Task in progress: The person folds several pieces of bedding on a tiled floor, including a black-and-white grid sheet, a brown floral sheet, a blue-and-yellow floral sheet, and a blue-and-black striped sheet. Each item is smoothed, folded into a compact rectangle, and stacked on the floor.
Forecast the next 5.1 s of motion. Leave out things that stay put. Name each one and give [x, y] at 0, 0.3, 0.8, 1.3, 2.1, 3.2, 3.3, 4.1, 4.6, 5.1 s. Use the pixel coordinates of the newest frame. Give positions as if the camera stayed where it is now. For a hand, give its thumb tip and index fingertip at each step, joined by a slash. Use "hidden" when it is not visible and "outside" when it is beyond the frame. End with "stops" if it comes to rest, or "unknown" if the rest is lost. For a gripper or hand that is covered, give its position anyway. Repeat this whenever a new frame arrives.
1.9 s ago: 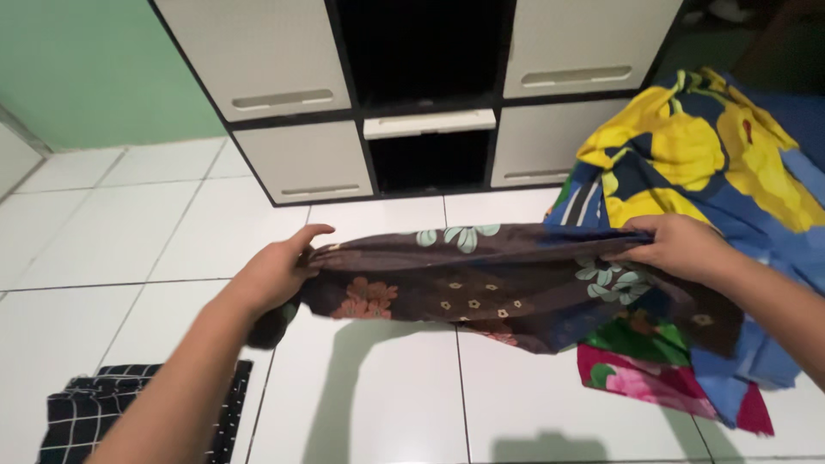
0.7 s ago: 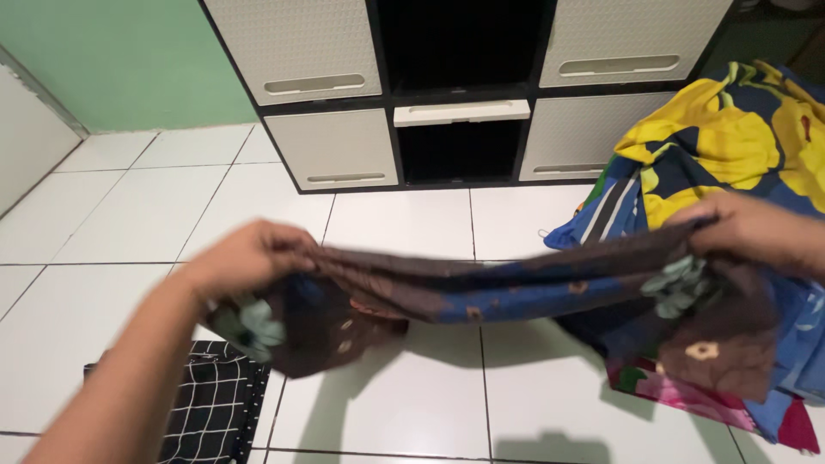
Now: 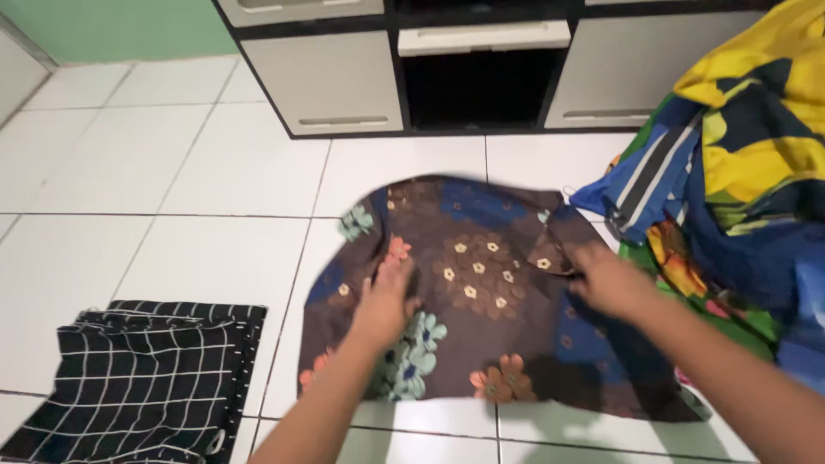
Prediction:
brown floral sheet: [477, 296] [470, 302] [456, 330] [448, 332] [455, 334] [500, 278] [492, 271] [495, 289] [508, 356] [516, 356]
left hand: [414, 303]/[402, 262] [436, 380]/[433, 331] [466, 405]/[473, 360] [406, 393]/[407, 341] [465, 391]/[441, 325] [472, 308]/[461, 270] [461, 287]/[450, 254] [447, 420]/[452, 403] outside/[408, 461] [394, 375]/[395, 364]
right hand: [576, 288]/[576, 250] [583, 386]/[567, 326] [561, 331]/[558, 309] [605, 307]/[624, 277] [525, 368]/[541, 341] [534, 280]/[549, 267] [536, 281]/[550, 258] [594, 399]/[593, 392] outside [644, 377]/[647, 368]

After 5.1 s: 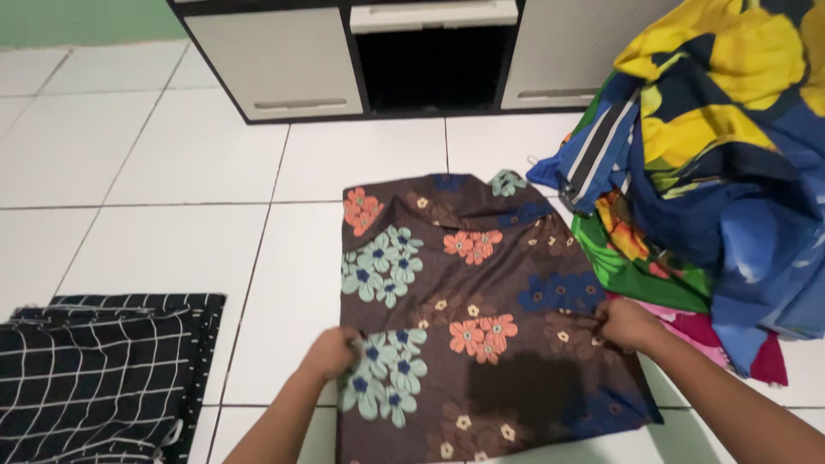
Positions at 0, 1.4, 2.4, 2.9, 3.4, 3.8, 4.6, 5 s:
brown floral sheet: [480, 329] [467, 309] [455, 293] [464, 316] [465, 349] [463, 356] [463, 354] [456, 350]
left hand: [361, 355]/[362, 345] [387, 274]/[352, 249] [331, 180]/[331, 177] [312, 237]/[318, 234] [329, 376]/[336, 367] [328, 450]/[363, 387] [428, 328]/[419, 299] [371, 313]/[352, 291]
right hand: [598, 341]/[600, 332] [508, 257]/[536, 226] [532, 169]/[539, 166] [583, 222]/[579, 212] [601, 338]/[570, 324] [609, 394]/[552, 375] [436, 329]/[438, 294] [507, 308]/[519, 277]

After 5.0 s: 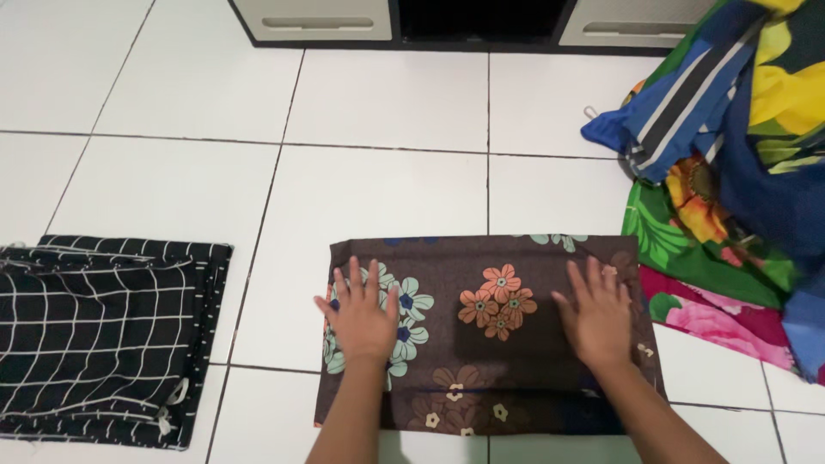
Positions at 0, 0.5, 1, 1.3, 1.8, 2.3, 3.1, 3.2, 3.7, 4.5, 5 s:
brown floral sheet: [487, 335] [503, 332] [515, 328] [491, 332] [449, 327] [443, 321] [301, 261] [233, 272] [54, 314] [106, 308] [106, 308]
left hand: [394, 288]/[372, 260] [352, 288]/[350, 259] [541, 361]/[521, 318] [492, 313]/[498, 296] [396, 309]/[381, 279] [413, 322]/[395, 292] [211, 321]/[185, 299] [129, 343]/[90, 326] outside [46, 345]/outside outside
right hand: [554, 294]/[572, 260] [615, 317]/[666, 323] [642, 296]/[666, 278] [528, 306]/[543, 242] [450, 326]/[465, 285] [463, 323]/[479, 282] [330, 222]/[329, 191] [250, 224]/[245, 191] [53, 257]/[44, 213] [54, 323]/[22, 286] [1, 310]/outside

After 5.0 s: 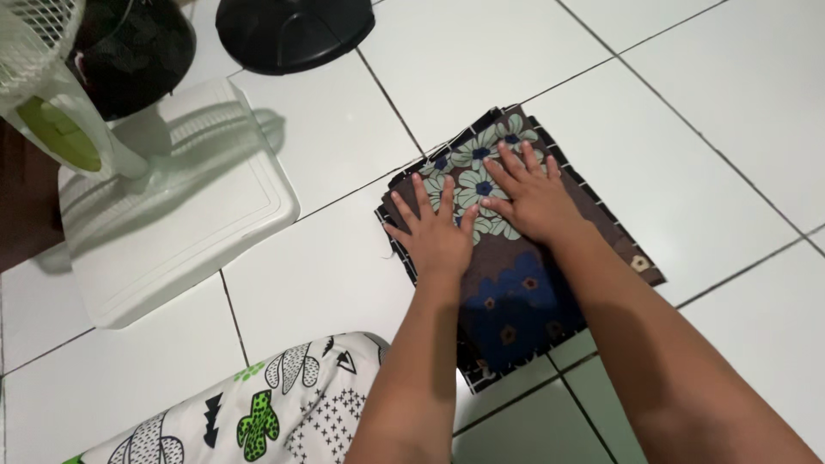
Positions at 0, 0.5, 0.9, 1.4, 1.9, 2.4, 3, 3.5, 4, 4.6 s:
left hand: [476, 205]/[449, 178] [461, 211]/[433, 185] [512, 284]/[491, 255] outside unknown
right hand: [481, 203]/[485, 159] [494, 225]/[497, 180] [583, 307]/[612, 261] outside unknown

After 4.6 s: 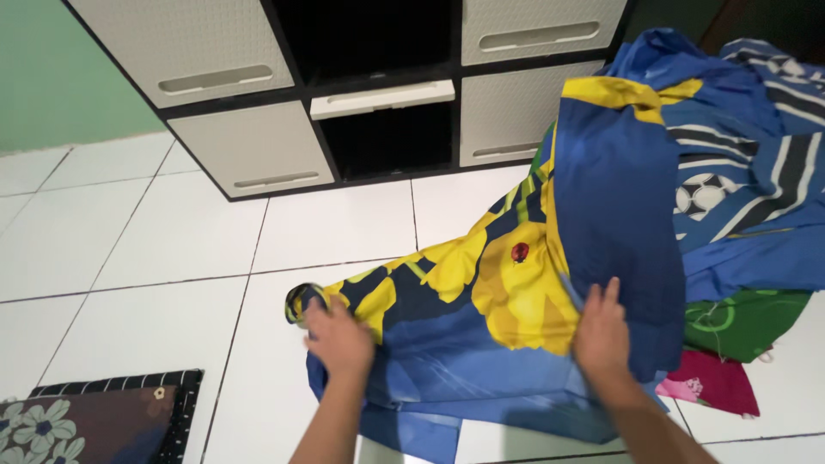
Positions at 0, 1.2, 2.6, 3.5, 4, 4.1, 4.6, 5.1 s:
blue-and-yellow floral sheet: [528, 296] [411, 351] [476, 454] [418, 304] [421, 303] [426, 309] [417, 319] [419, 337]
left hand: [363, 325]/[333, 298] [394, 368]/[341, 329] outside [342, 245]/[319, 211] [390, 340]/[369, 354] [405, 345]/[379, 338] [377, 372]/[320, 341] [302, 358]/[295, 331]
right hand: [585, 321]/[600, 284] [483, 373]/[470, 362] outside/[556, 460] [491, 249]/[495, 203] [544, 338]/[576, 321] [544, 337]/[585, 313] [533, 342]/[542, 330] [558, 380]/[559, 373]

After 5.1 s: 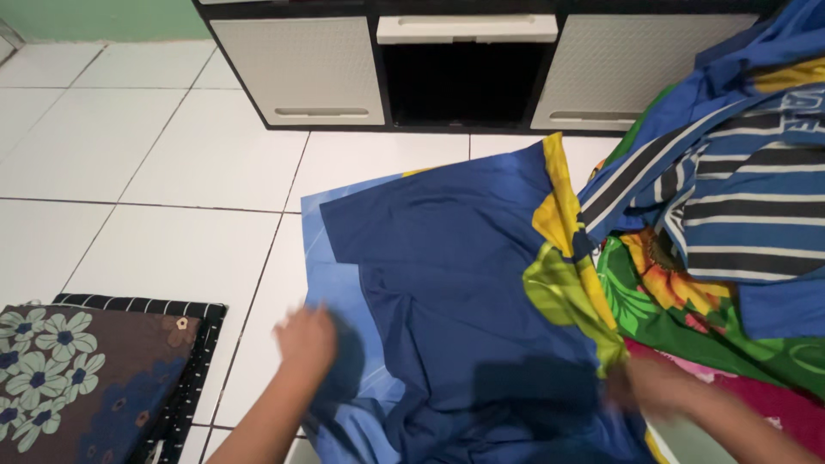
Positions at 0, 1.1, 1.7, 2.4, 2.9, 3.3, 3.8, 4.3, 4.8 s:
blue-and-yellow floral sheet: [464, 316] [438, 269] [430, 299] [435, 325] [439, 347] [437, 327] [438, 308] [426, 327] [434, 342]
left hand: [331, 317]/[325, 288] [395, 264]/[377, 228] outside/[429, 438] outside/[390, 395] outside [303, 357]/[350, 372] [336, 438]/[354, 412] outside [277, 392]/[273, 373]
right hand: [612, 385]/[612, 375] [529, 231]/[546, 204] outside/[481, 451] outside/[472, 447] outside [572, 314]/[562, 338] [625, 380]/[608, 367] [610, 443]/[616, 443] [602, 389]/[615, 390]

